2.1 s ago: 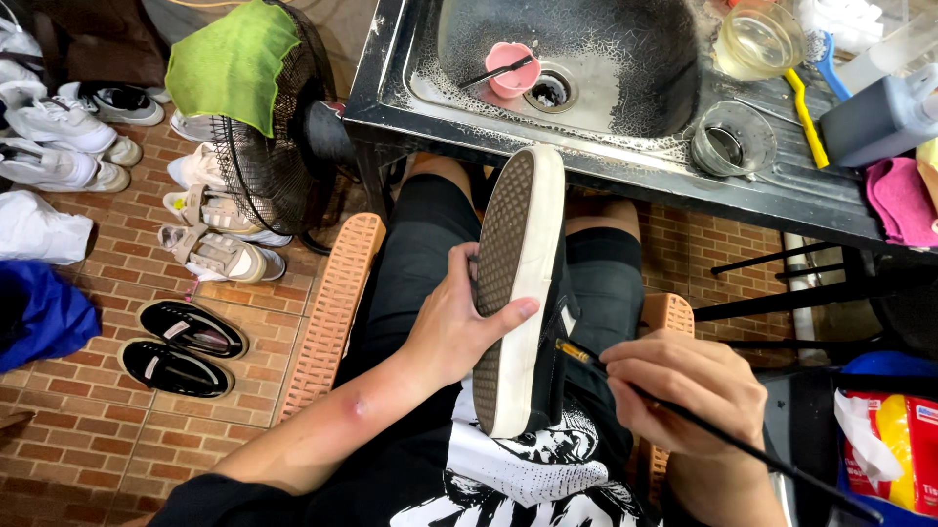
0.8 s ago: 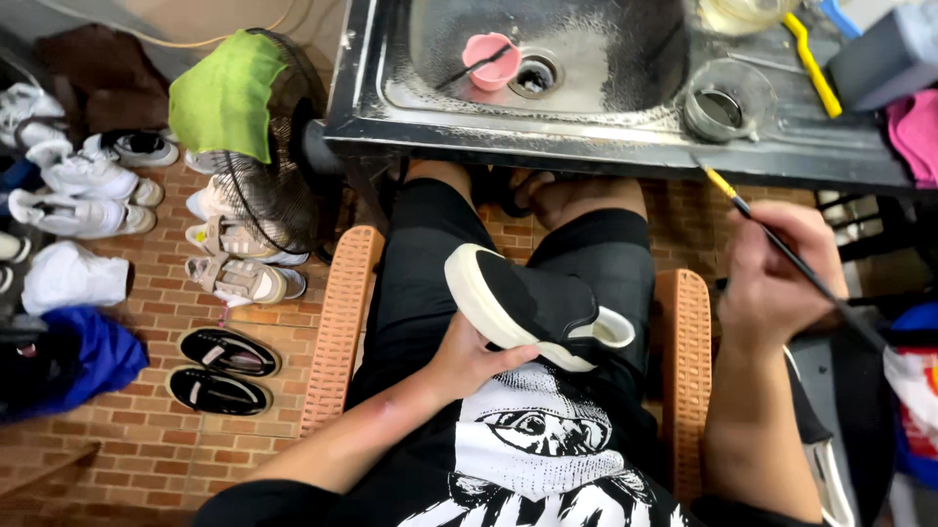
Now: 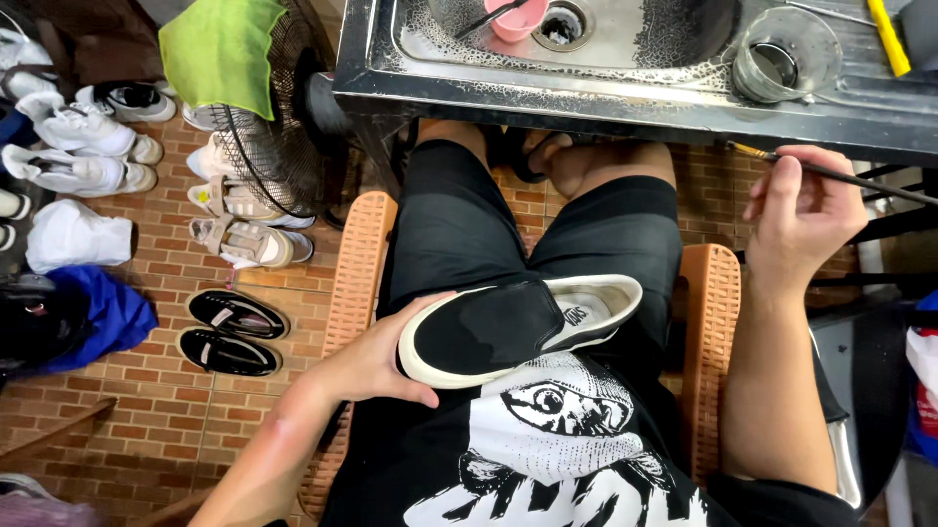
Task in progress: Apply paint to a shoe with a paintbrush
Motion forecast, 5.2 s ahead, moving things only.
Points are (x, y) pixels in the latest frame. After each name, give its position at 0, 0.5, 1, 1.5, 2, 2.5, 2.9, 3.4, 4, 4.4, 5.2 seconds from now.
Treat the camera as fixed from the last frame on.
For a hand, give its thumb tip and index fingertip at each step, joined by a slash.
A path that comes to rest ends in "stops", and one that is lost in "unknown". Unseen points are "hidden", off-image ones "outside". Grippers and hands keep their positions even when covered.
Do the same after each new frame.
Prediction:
black slip-on shoe with white sole: (516, 328) (524, 327) (527, 322) (548, 267) (566, 276) stops
long black paintbrush with gold ferrule: (835, 174) (931, 54) (903, 39) (919, 172) (733, 369) (706, 369) (695, 361) (709, 342) (720, 329) (712, 350) (727, 317)
left hand: (440, 405)/(456, 293) (470, 406)/(472, 304) (476, 398)/(482, 309) (509, 344)/(491, 274) (542, 375)/(511, 290) stops
right hand: (791, 159)/(778, 159) (859, 50)/(851, 54) (839, 48)/(835, 48) (873, 148)/(875, 150) (655, 328)/(659, 327) (622, 329)/(627, 329) (613, 326)/(618, 326) (635, 315)/(635, 314) (655, 306)/(655, 304) (632, 315)/(636, 314) (664, 297)/(665, 296)

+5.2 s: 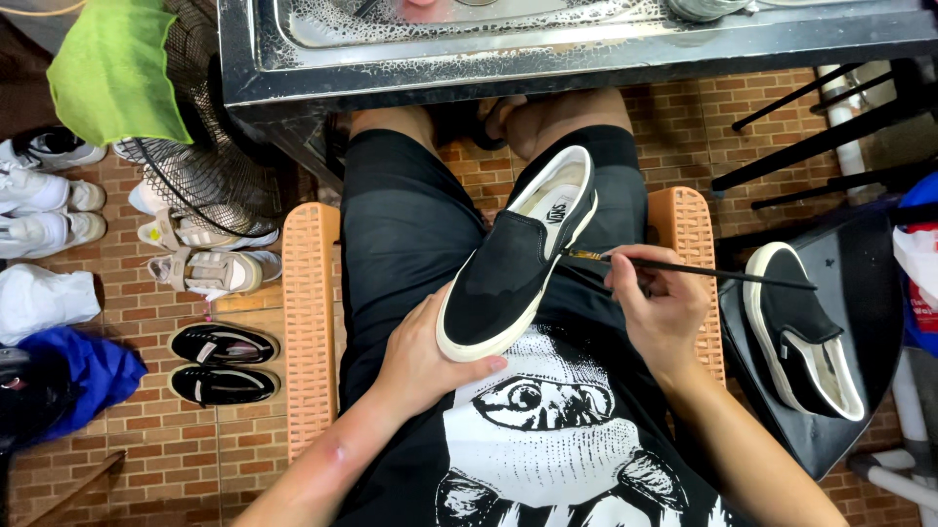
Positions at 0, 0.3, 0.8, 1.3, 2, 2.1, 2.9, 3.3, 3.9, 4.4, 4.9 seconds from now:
black slip-on shoe with white sole: (517, 256) (518, 256) (518, 256) (517, 253) (485, 274) (481, 275) (497, 308) (509, 308) (506, 301) stops
long black paintbrush with gold ferrule: (686, 269) (692, 266) (688, 256) (691, 248) (847, 105) (848, 70) outside outside (798, 45) (671, 338) (634, 343)
left hand: (506, 364)/(463, 275) (506, 364)/(463, 276) (505, 365)/(462, 276) (505, 363)/(462, 275) (430, 354)/(410, 229) (410, 342)/(406, 228) (409, 322)/(443, 265) (436, 336)/(451, 272) stops
right hand: (619, 260)/(620, 258) (625, 254)/(625, 253) (623, 247)/(623, 246) (629, 241)/(630, 241) (803, 88)/(797, 90) (809, 56)/(806, 58) outside outside (762, 34)/(746, 46) (577, 327)/(578, 313) (548, 334)/(551, 320)

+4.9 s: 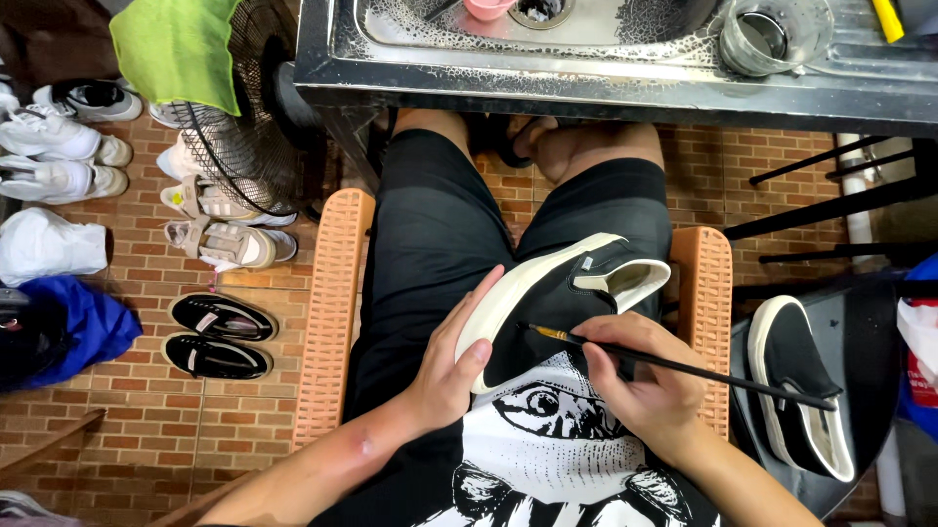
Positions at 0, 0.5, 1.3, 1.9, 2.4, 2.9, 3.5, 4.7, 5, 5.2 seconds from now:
black slip-on shoe with white sole: (557, 307) (553, 309) (556, 312) (552, 312) (550, 309) (552, 308) (548, 306) (569, 281) stops
long black paintbrush with gold ferrule: (677, 366) (710, 325) (682, 371) (691, 343) (686, 345) (665, 382) (717, 379) (878, 29) (884, 19) (907, 23)
right hand: (591, 346)/(595, 333) (621, 302)/(626, 302) (587, 343)/(590, 330) (611, 308)/(613, 300) (596, 321)/(599, 309) (578, 350)/(579, 335) (612, 343)/(614, 332) (816, 32)/(824, 25) (813, 34)/(820, 30) (831, 31)/(836, 31)

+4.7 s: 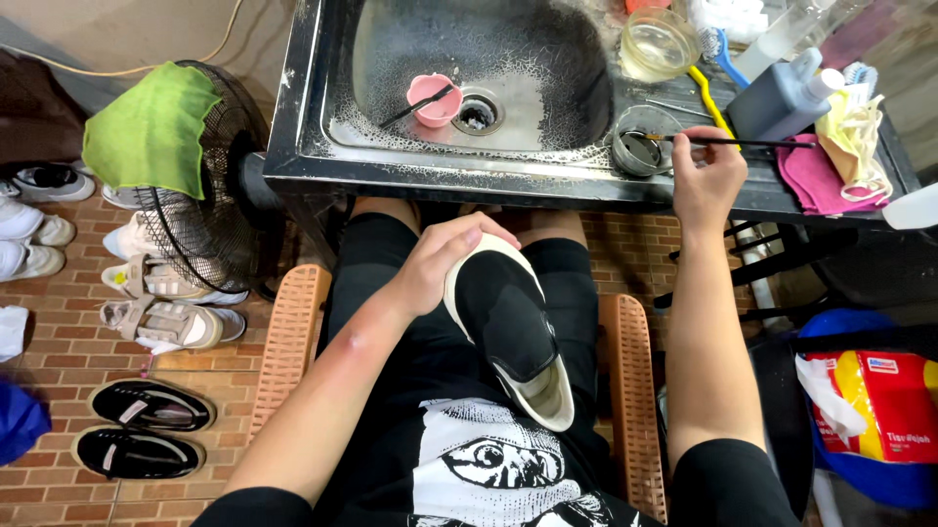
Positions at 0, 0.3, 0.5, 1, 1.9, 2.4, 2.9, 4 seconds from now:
black slip-on shoe with white sole: (509, 328) (505, 331) (511, 332) (483, 354) (463, 362) (460, 366) (457, 367) (453, 369)
long black paintbrush with gold ferrule: (721, 141) (725, 134) (740, 137) (687, 261) (581, 352) (570, 362) (562, 391) (564, 397)
left hand: (481, 228)/(518, 238) (472, 234)/(510, 242) (472, 237)/(512, 244) (374, 308)/(439, 291) (357, 337)/(436, 305) (359, 340)/(435, 308) stops
right hand: (682, 141)/(686, 137) (681, 142)/(685, 140) (692, 140)/(696, 141) (624, 237)/(613, 241) (522, 346)/(525, 347) (509, 357)/(513, 356) (497, 381)/(500, 381) (495, 373)/(498, 370)

